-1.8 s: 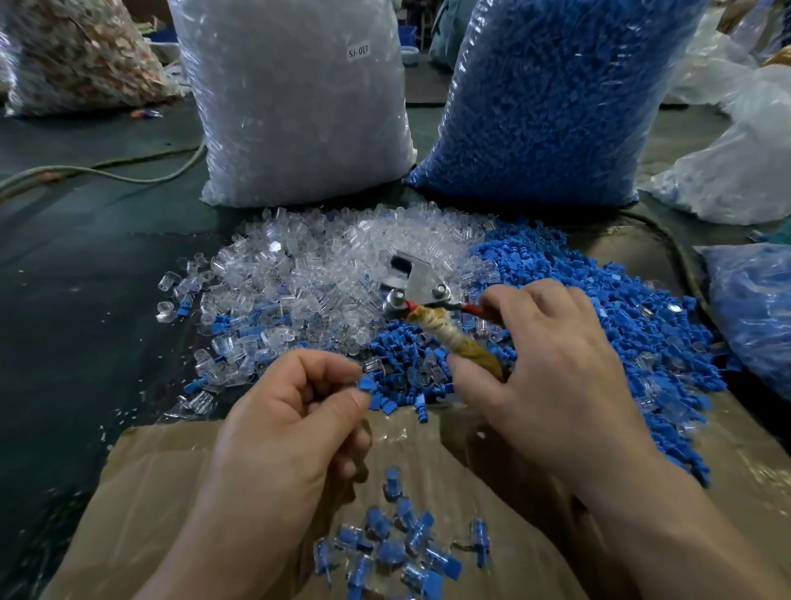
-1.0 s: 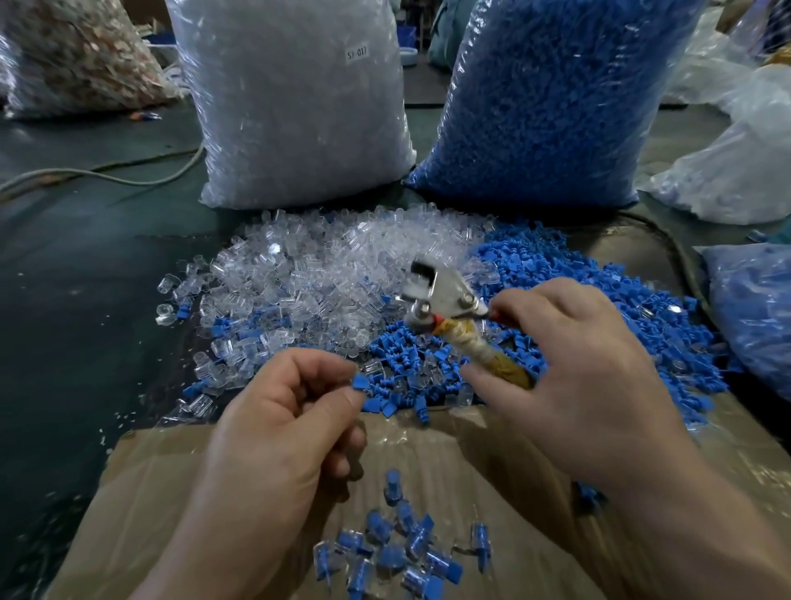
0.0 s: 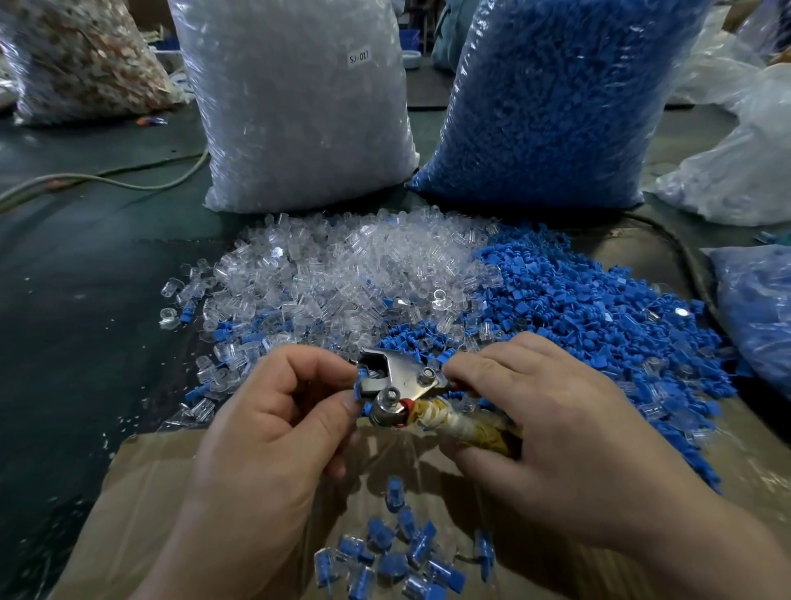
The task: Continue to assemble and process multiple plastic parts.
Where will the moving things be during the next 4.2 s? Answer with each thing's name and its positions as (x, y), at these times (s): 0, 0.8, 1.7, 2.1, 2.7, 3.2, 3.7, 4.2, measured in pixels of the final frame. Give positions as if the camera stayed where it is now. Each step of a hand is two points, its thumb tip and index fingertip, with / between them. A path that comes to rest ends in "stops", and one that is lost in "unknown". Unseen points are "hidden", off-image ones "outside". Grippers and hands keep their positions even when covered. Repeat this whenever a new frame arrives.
pliers with red and taped handles: (430, 400) (443, 374) (468, 358) stops
blue and clear plastic part: (360, 387) (373, 403) (383, 412) (386, 441) (392, 493) stops
blue and clear plastic part: hidden hidden hidden hidden hidden hidden (344, 373) (390, 409)
left hand: (353, 412)/(354, 380) (364, 416)/(368, 397) (372, 403)/(363, 433) (381, 425)/(368, 421) (342, 404)/(310, 346) (355, 417)/(358, 400) (328, 374)/(336, 360) (375, 436)/(379, 387)
right hand: (443, 449)/(437, 370) (447, 411)/(458, 341) (386, 420)/(403, 437) (430, 416)/(467, 440) (412, 400)/(418, 388) (427, 396)/(425, 404) (419, 388)/(423, 392) (421, 390)/(415, 379)

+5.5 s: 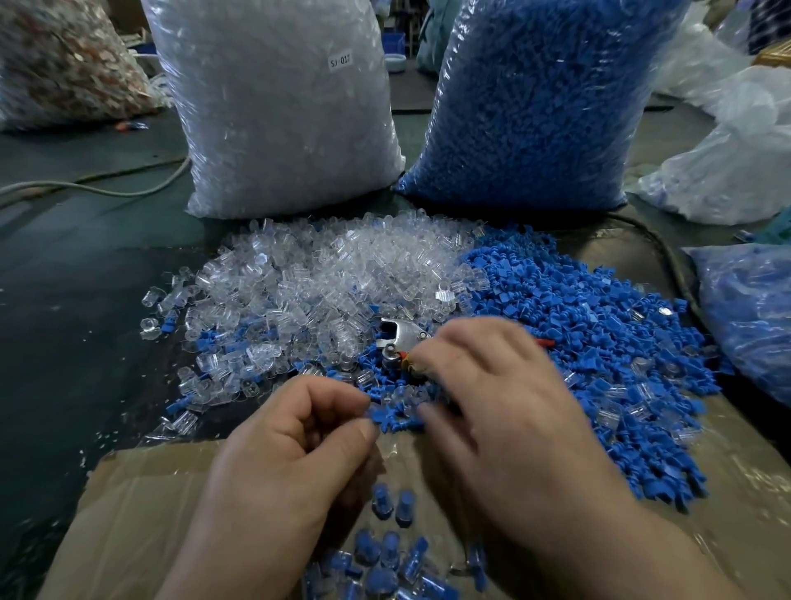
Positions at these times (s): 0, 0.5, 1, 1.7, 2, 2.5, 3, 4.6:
pliers with red and taped handles: (410, 341) (426, 355) (407, 362) (405, 398) (404, 403) (417, 388) (434, 356) (434, 356)
blue and clear plastic part: (373, 414) (360, 401) (324, 376) (325, 380) (327, 385) (320, 382) (372, 428) (392, 445)
left hand: (388, 425)/(368, 409) (361, 418)/(353, 407) (325, 400)/(319, 382) (320, 410)/(322, 382) (320, 411)/(326, 381) (312, 395)/(315, 393) (364, 430)/(366, 412) (385, 457)/(388, 457)
right hand: (411, 404)/(405, 341) (438, 391)/(451, 326) (441, 413)/(433, 340) (444, 449)/(416, 362) (433, 454)/(408, 370) (438, 428)/(442, 365) (380, 433)/(393, 416) (402, 438)/(419, 458)

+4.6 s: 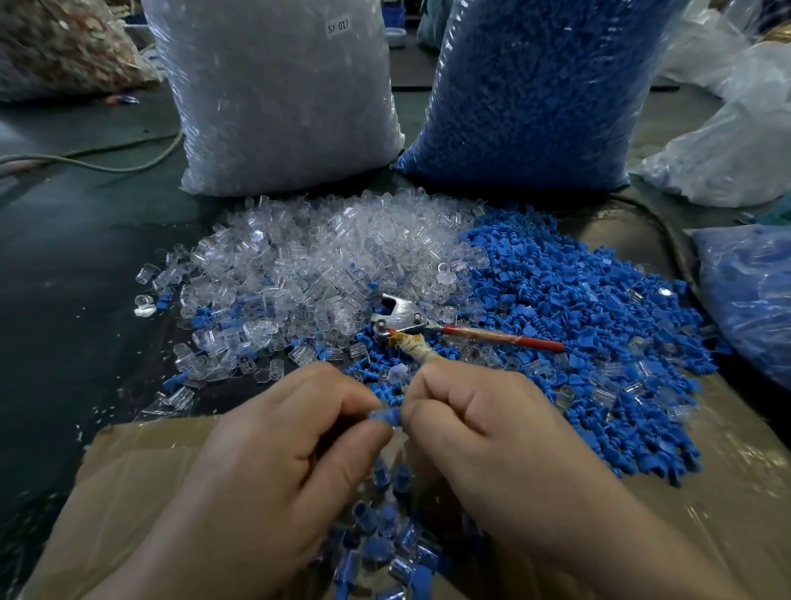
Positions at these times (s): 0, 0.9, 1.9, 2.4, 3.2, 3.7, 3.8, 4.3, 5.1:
pliers with red and taped handles: (433, 335) (433, 335) (433, 335) (433, 335) (433, 335) (418, 332) (417, 334) (421, 337) (401, 371)
blue and clear plastic part: hidden hidden (312, 361) (365, 389) (367, 399) (360, 392) (356, 389) (353, 382) (327, 369)
left hand: (381, 427)/(384, 429) (367, 405)/(345, 379) (298, 373)/(310, 364) (381, 407)/(358, 389) (378, 418)/(367, 399) (357, 407)/(354, 386) (353, 404)/(350, 380) (349, 399)/(346, 379) (340, 384)/(322, 351)
right hand: (398, 409)/(415, 430) (362, 404)/(386, 357) (409, 356)/(392, 370) (386, 372)/(380, 344) (375, 401)/(365, 391) (417, 373)/(443, 290) (413, 374)/(437, 300) (425, 368)/(432, 309) (437, 424)/(413, 336)

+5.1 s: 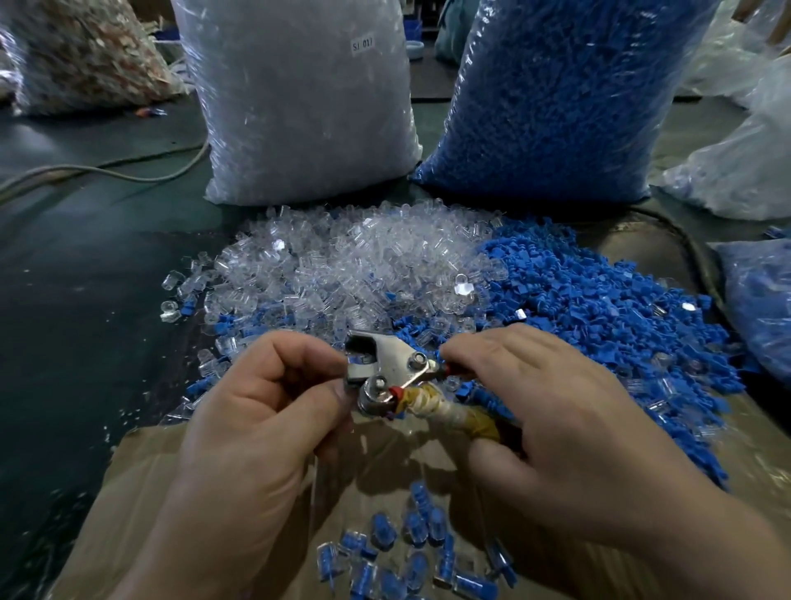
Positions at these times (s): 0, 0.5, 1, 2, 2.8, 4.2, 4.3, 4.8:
pliers with red and taped handles: (423, 387) (426, 393) (425, 390) (467, 349) stops
blue and clear plastic part: (347, 382) (353, 372) (347, 368) (401, 404) (401, 433) hidden hidden hidden
left hand: (361, 398)/(343, 364) (345, 404)/(346, 374) (337, 394)/(338, 367) (377, 412)/(390, 384) (399, 445)/(389, 425) (392, 427)/(396, 381) (391, 426)/(396, 388) (389, 423)/(393, 380)
right hand: (457, 441)/(432, 350) (454, 449)/(426, 359) (446, 437)/(434, 361) (411, 399)/(431, 425) (417, 407)/(437, 434) (399, 417)/(385, 386) (395, 419)/(382, 396) (405, 433)/(427, 438)

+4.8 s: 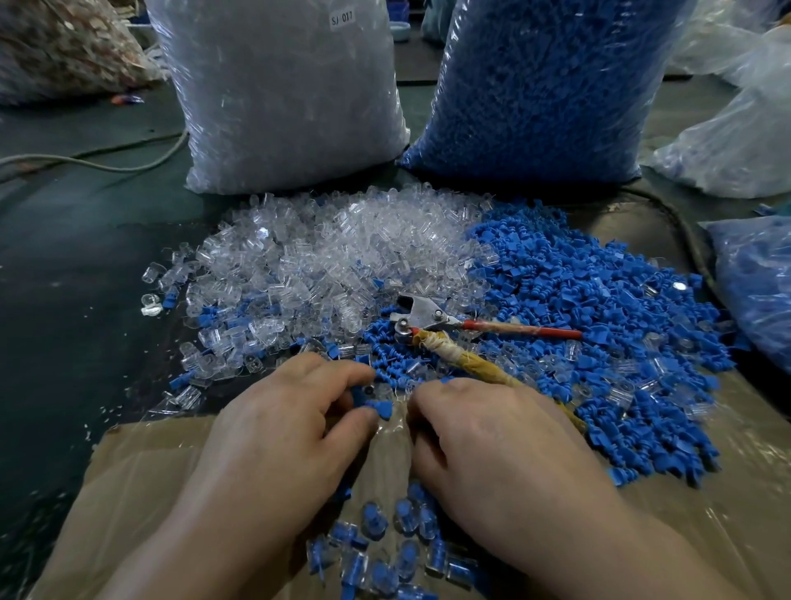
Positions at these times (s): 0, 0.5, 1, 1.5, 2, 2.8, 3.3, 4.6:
blue and clear plastic part: hidden hidden (341, 365) (352, 381) (364, 389) (392, 399) (387, 396) hidden
small blue plastic insert: hidden hidden hidden (399, 388) (424, 376) hidden hidden hidden
left hand: (379, 410)/(383, 367) (374, 425)/(377, 406) (341, 378)/(338, 343) (353, 385)/(354, 375) (386, 416)/(360, 382) (390, 417)/(386, 381) (391, 396)/(390, 387) (388, 431)/(380, 388)
right hand: (395, 420)/(417, 424) (387, 405)/(392, 393) (400, 383)/(395, 353) (402, 386)/(397, 385) (420, 390)/(403, 369) (392, 419)/(375, 386) (416, 407)/(388, 378) (393, 418)/(357, 377)

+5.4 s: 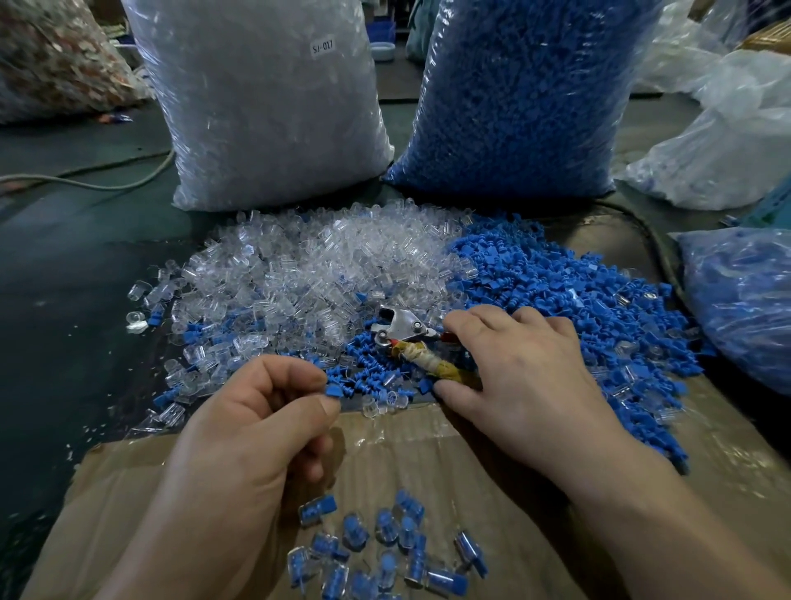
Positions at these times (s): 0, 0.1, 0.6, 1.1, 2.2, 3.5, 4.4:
pliers with red and taped handles: (426, 345) (431, 341) (391, 376) (389, 388) (405, 372) (431, 347) (431, 347)
blue and clear plastic part: (334, 391) (331, 389) (319, 377) (319, 383) (311, 376) (380, 431) (362, 481)
left hand: (342, 411)/(330, 390) (332, 415)/(326, 387) (330, 399)/(309, 376) (315, 402)/(307, 376) (302, 398)/(306, 384) (375, 446)/(370, 434) (351, 422)/(350, 398)
right hand: (426, 373)/(437, 307) (434, 363)/(440, 308) (429, 423)/(420, 350) (420, 436)/(406, 353) (417, 412)/(420, 344) (388, 424)/(405, 470) (356, 405)/(387, 405)

